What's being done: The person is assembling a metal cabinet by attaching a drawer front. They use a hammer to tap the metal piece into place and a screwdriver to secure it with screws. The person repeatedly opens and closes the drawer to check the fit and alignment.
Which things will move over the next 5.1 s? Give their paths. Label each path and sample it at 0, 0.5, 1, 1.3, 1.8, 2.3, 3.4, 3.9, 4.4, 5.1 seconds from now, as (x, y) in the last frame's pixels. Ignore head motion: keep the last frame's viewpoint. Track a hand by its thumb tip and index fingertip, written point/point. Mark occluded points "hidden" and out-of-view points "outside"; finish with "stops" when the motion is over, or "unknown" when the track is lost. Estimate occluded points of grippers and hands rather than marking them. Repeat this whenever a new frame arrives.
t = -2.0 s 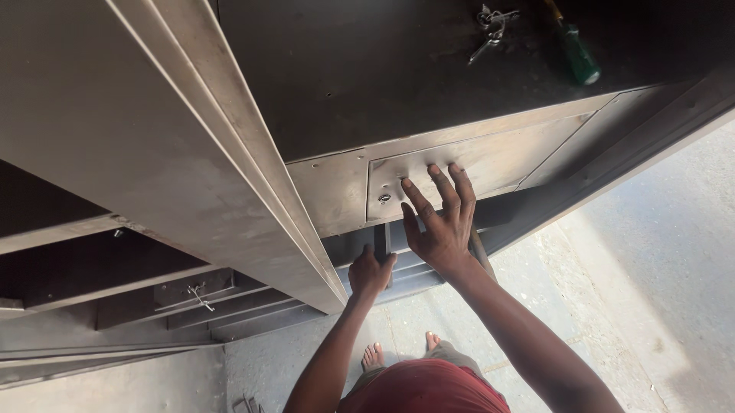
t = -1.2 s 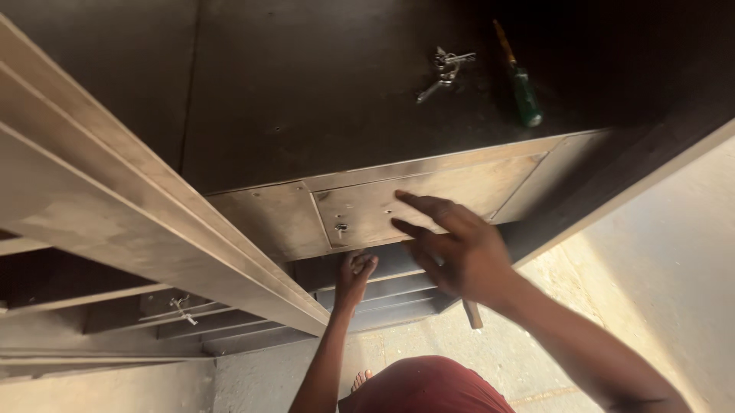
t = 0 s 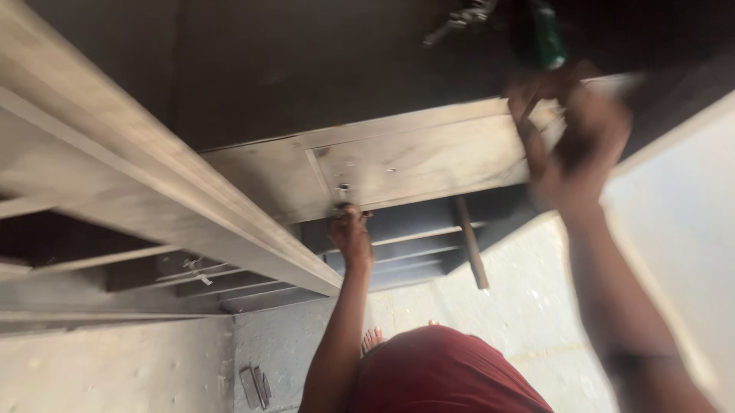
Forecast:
steel drawer front panel with keyhole: (419, 164) (482, 133) (484, 145) (484, 154) (483, 158) (478, 158) (433, 159) (427, 160) (418, 164) (442, 157)
wooden-handled hammer: (471, 241) (464, 232) (452, 242) (448, 237) (473, 236) (468, 230) (463, 239) stops
left hand: (348, 200)/(354, 209) (329, 222)/(333, 205) (326, 220)/(335, 212) (329, 216)/(338, 209) (331, 216)/(338, 202) (330, 217)/(337, 203) (349, 233)/(351, 202) (340, 201)/(350, 199) (343, 205)/(346, 202) (330, 240)/(340, 232)
right hand: (512, 115)/(519, 96) (455, 233)/(471, 223) (433, 235)/(425, 240) (427, 232)/(428, 235) (458, 228)/(455, 230) (449, 225)/(449, 229) (509, 171)/(491, 161) (496, 189)/(479, 179) (490, 203)/(474, 192) (518, 173)/(495, 154)

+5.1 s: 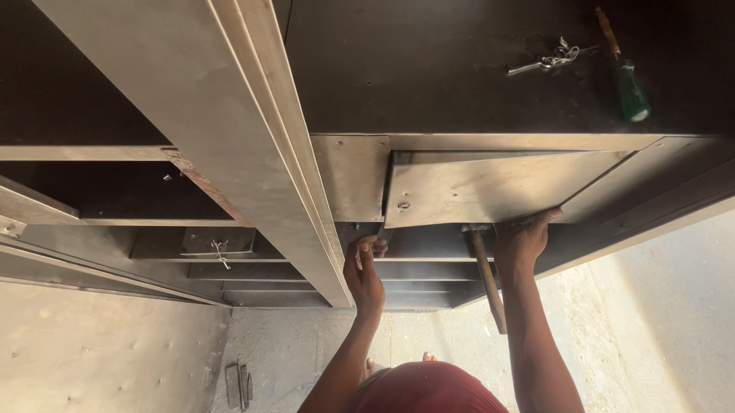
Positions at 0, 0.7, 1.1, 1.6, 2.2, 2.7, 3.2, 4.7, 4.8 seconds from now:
steel drawer front panel with keyhole: (494, 186) (544, 262) (625, 271) (622, 277) (613, 294) (602, 280) (586, 257) (504, 179) (503, 177)
flat metal bar: hidden (400, 242) (455, 259) hidden hidden (498, 173) (414, 305) hidden hidden
left hand: (367, 246)/(377, 241) (409, 248)/(399, 245) (466, 284)/(468, 268) (467, 104)/(463, 98) (517, 133)/(510, 121) (468, 155)/(466, 140) (412, 315)/(411, 315) (398, 218)/(387, 208) (389, 210)/(380, 205)
right hand: (560, 214)/(535, 195) (519, 344)/(477, 329) (679, 336)/(649, 308) (693, 369)/(688, 329) (687, 387)/(677, 341) (699, 405)/(684, 353) (560, 387)/(570, 325) (501, 298)/(502, 278) (494, 291)/(493, 271)

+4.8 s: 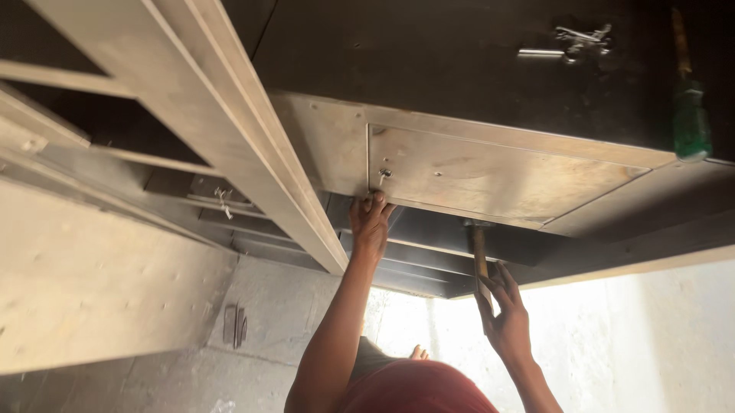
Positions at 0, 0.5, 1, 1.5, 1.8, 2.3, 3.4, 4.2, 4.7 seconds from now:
steel drawer front panel with keyhole: (488, 176) (487, 181) (487, 181) (487, 181) (487, 181) (487, 181) (483, 175) (450, 164) (474, 214)
wooden-handled hammer: (481, 264) (490, 257) (420, 278) (389, 241) (386, 239) (378, 244) (472, 248) (495, 280) (495, 280)
left hand: (381, 191)/(374, 184) (369, 193)/(363, 177) (397, 179)/(363, 99) (394, 173)/(368, 91) (391, 172)/(368, 90) (400, 172)/(384, 84) (395, 169)/(379, 138) (380, 216)/(337, 185) (385, 262)/(383, 231)
right hand: (476, 294)/(480, 273) (463, 265)/(491, 258) (405, 281)/(419, 264) (371, 245)/(389, 230) (371, 247)/(390, 234) (367, 245)/(385, 229) (465, 252)/(469, 229) (548, 217)/(523, 208) (577, 237)/(579, 230)

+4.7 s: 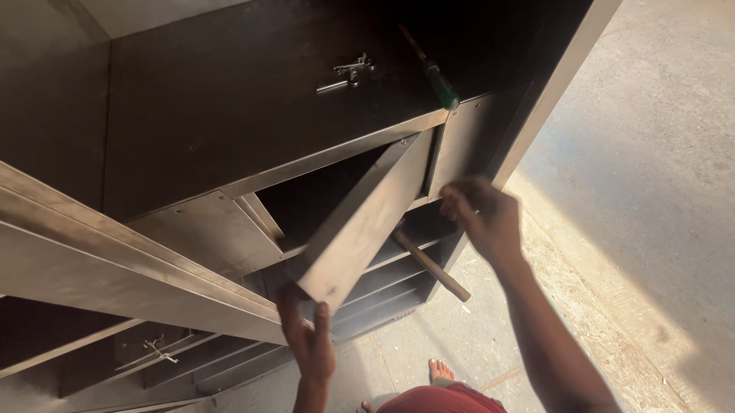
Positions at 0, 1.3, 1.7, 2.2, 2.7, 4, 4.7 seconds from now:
steel drawer front panel with keyhole: (365, 218) (487, 234) (487, 234) (487, 234) (487, 234) (487, 234) (479, 226)
green-handled screwdriver: (433, 71) (440, 9) (437, 55) (452, 45) (451, 48) outside (486, 42)
left hand: (325, 300)/(311, 277) (439, 111)/(424, 117) (449, 120)/(430, 126) (456, 118)/(430, 124) (468, 97)/(445, 96) (431, 141)/(430, 136) (424, 176)/(402, 148)
right hand: (447, 189)/(447, 185) outside outside (437, 10)/(461, 1) (422, 38)/(437, 29) outside (501, 292)/(534, 241)

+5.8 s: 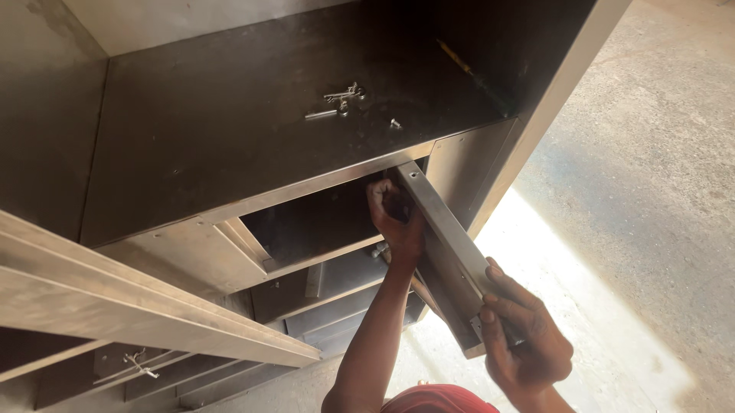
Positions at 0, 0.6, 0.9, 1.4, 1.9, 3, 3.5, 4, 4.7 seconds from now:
steel drawer front panel with keyhole: (448, 255) (457, 256) (460, 254) (466, 253) (454, 252) (447, 272) (470, 268) (418, 287) outside
wooden-handled hammer: (420, 289) (420, 289) (420, 289) (420, 289) (420, 289) (420, 289) (420, 289) (420, 289) (356, 354)
thin metal hinge bracket: hidden (390, 188) (388, 186) (387, 184) hidden hidden (332, 204) (331, 196) (331, 196)
left hand: (426, 198)/(396, 187) (430, 195)/(398, 190) (433, 200)/(399, 190) (432, 197)/(401, 189) (353, 139)/(365, 138) (402, 241)/(394, 241) (356, 223)/(328, 200) (314, 278)/(319, 303) outside
right hand: (484, 303)/(491, 299) (501, 302)/(504, 296) (504, 294)/(507, 291) (517, 290)/(515, 287) (506, 297)/(506, 292) (505, 329)/(515, 311) (525, 332)/(532, 320) (561, 284)/(519, 230) (368, 380)/(359, 333)

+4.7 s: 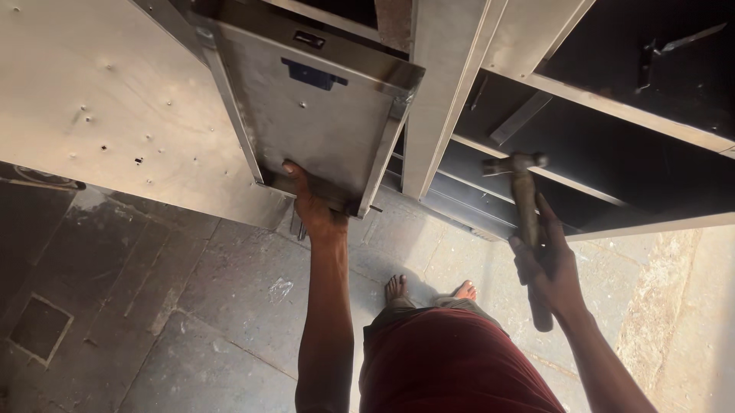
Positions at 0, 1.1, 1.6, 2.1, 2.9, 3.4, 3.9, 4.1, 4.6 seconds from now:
steel drawer front panel with keyhole: (310, 115) (382, 155) (653, 219) outside (669, 221) outside (696, 67) (693, 62) (704, 64)
wooden-handled hammer: (526, 218) (591, 199) (622, 186) stops
left hand: (286, 173)/(307, 152) (316, 173)/(320, 164) (558, 161)/(544, 134) outside outside (561, 127)/(544, 69) (569, 61)/(561, 12) (532, 114)/(518, 88) (544, 83)/(534, 85)
right hand: (514, 244)/(536, 206) (576, 228)/(590, 175) outside outside (603, 292)/(619, 253) (663, 27)/(665, 54) outside outside outside

